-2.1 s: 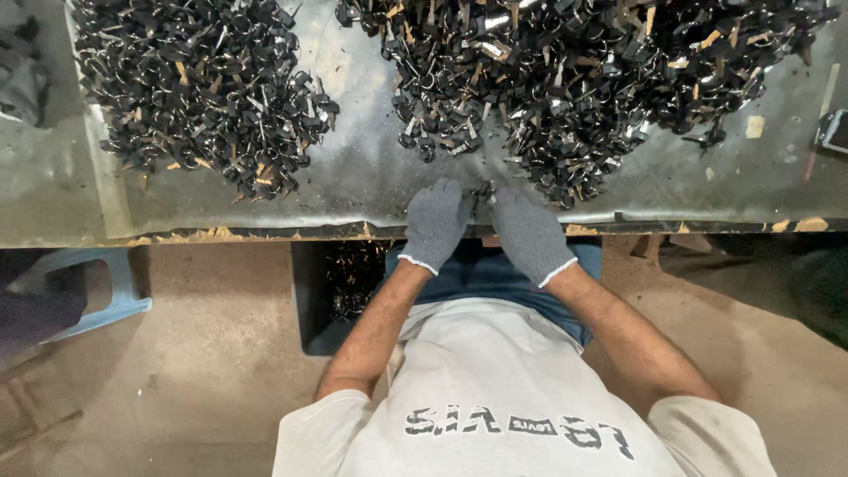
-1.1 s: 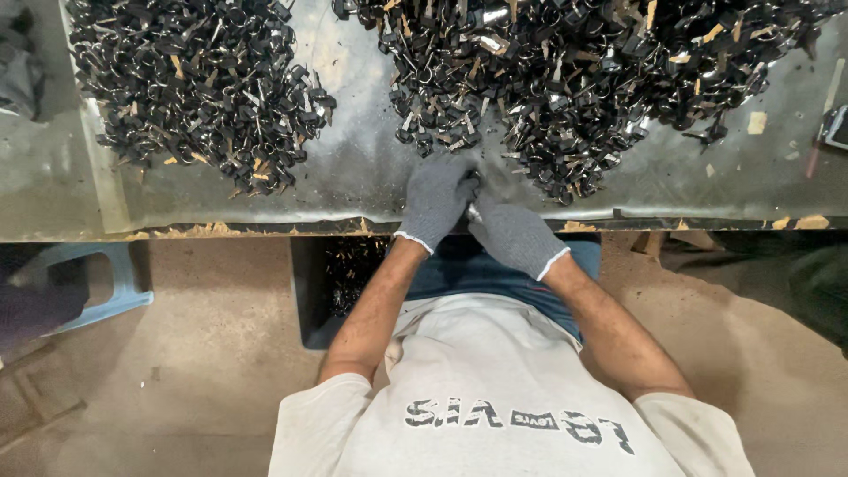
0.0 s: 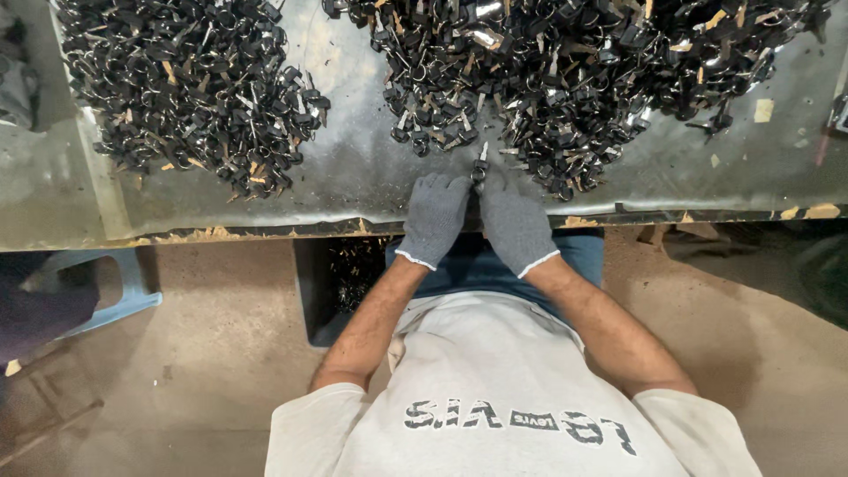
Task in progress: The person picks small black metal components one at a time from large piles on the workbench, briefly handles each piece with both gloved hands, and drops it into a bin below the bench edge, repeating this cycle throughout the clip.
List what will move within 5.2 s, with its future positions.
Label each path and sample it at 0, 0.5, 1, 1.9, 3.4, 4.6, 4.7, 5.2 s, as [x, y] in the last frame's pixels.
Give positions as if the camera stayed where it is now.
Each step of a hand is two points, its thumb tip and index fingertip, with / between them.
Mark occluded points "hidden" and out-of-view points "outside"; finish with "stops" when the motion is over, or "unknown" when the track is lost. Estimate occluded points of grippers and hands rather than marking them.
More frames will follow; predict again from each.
black-headed key set: [480, 168] [482, 189] [478, 180] hidden hidden hidden hidden hidden
left hand: [465, 193]/[467, 183] [470, 205]/[475, 184] [467, 206]/[479, 178] [465, 207]/[462, 204] [466, 201]/[466, 193] [461, 217]/[473, 194] [463, 217]/[474, 191] [474, 197]/[460, 180]
right hand: [492, 194]/[498, 160] [497, 214]/[498, 185] [493, 223]/[497, 185] [483, 210]/[493, 193] [483, 201]/[497, 170] [490, 226]/[494, 196] [490, 218]/[494, 194] [493, 210]/[506, 173]

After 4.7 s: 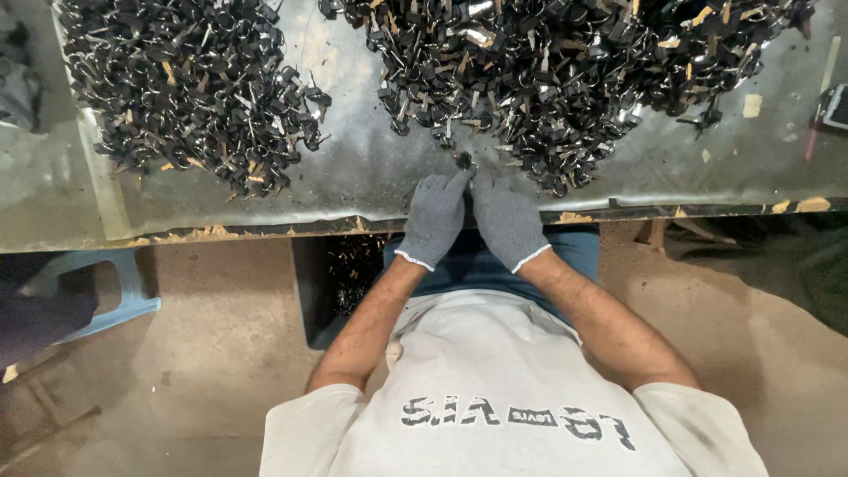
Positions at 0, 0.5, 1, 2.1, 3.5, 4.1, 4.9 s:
left hand: [457, 194]/[467, 168] [467, 172]/[454, 156] [466, 185]/[463, 180] [464, 189]/[449, 166] [457, 193]/[463, 176] [459, 195]/[449, 163] [462, 196]/[455, 198]
right hand: [483, 196]/[486, 173] [484, 186]/[497, 151] [490, 191]/[500, 162] [490, 200]/[504, 178] [481, 197]/[489, 183] [476, 187]/[488, 164] [483, 193]/[492, 182]

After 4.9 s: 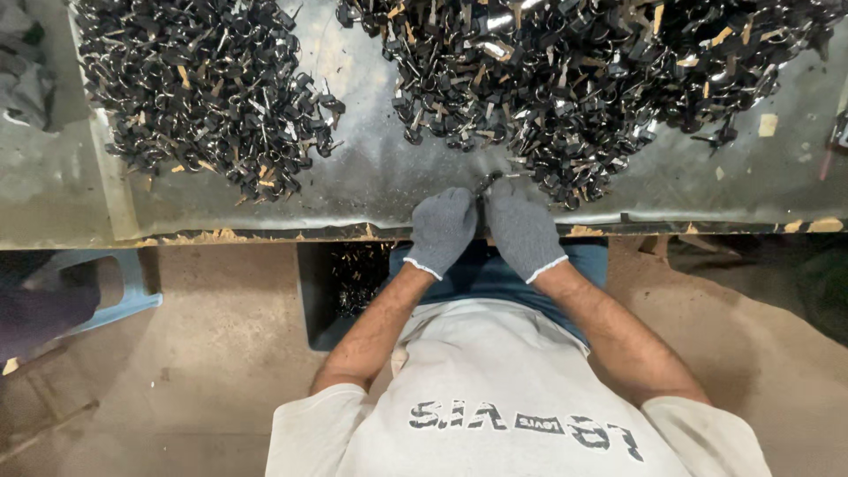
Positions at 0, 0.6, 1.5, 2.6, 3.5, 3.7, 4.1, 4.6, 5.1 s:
left hand: [472, 204]/[466, 205] [474, 202]/[465, 201] [455, 199]/[469, 164] [466, 191]/[465, 180] [476, 183]/[481, 171] [473, 180]/[478, 171] [474, 185]/[480, 173] [474, 189]/[485, 172] [470, 188]/[465, 180]
right hand: [492, 201]/[501, 191] [495, 206]/[507, 192] [492, 212]/[506, 181] [486, 201]/[494, 151] [505, 186]/[507, 174] [506, 189]/[513, 173] [497, 186]/[509, 169] [485, 202]/[493, 184] [503, 208]/[508, 188]

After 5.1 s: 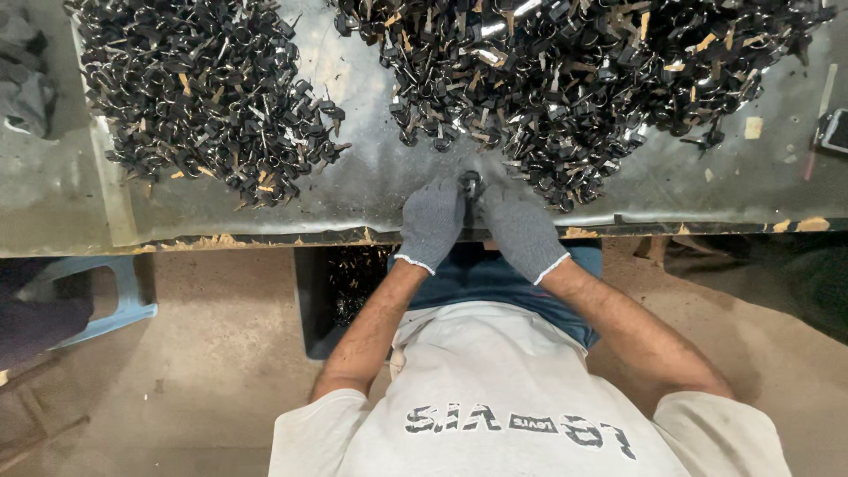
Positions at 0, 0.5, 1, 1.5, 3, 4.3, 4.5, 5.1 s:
left hand: [459, 198]/[453, 190] [468, 212]/[461, 209] [465, 210]/[458, 209] [471, 194]/[468, 179] [463, 204]/[464, 191] [468, 212]/[459, 214] [463, 208]/[451, 212] [391, 151]/[376, 151]
right hand: [490, 217]/[495, 197] [492, 213]/[494, 204] [484, 211]/[490, 181] [493, 210]/[508, 199] [486, 198]/[497, 169] [489, 211]/[494, 187] [487, 210]/[496, 192] [477, 206]/[489, 175]

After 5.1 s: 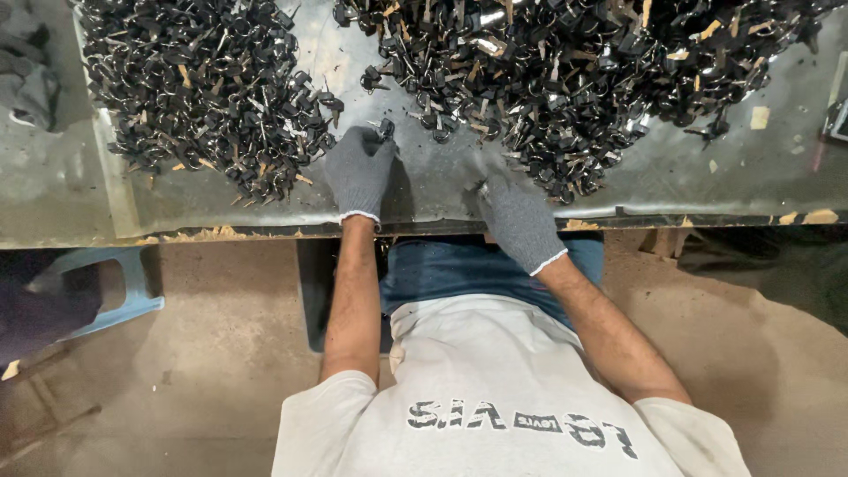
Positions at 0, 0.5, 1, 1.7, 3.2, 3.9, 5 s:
left hand: [392, 142]/[377, 141] [469, 195]/[460, 174] [472, 193]/[475, 183] [470, 194]/[474, 182] [476, 201]/[469, 203] [479, 186]/[491, 156] [477, 188]/[480, 180]
right hand: [481, 198]/[493, 167] [496, 200]/[503, 175] [500, 201]/[504, 188] [501, 196]/[508, 156] [506, 211]/[507, 175] [485, 227]/[489, 191] [498, 206]/[508, 185]

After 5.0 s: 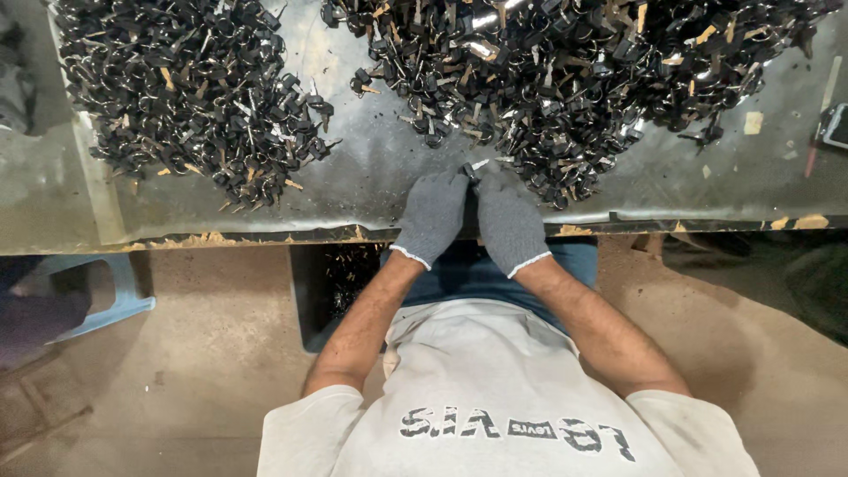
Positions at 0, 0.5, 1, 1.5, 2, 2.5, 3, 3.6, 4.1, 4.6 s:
left hand: [460, 195]/[464, 187] [461, 194]/[453, 177] [457, 196]/[455, 187] [458, 194]/[460, 183] [460, 194]/[468, 172] [458, 199]/[462, 191] [454, 201]/[458, 187] [459, 197]/[457, 179] [456, 200]/[453, 169] [460, 207]/[455, 204]
right hand: [482, 212]/[492, 191] [481, 202]/[489, 186] [480, 204]/[482, 176] [482, 199]/[487, 177] [485, 201]/[486, 173] [484, 200]/[489, 176] [482, 196]/[493, 181] [483, 198]/[490, 170] [474, 192]/[485, 173] [487, 226]/[491, 199]

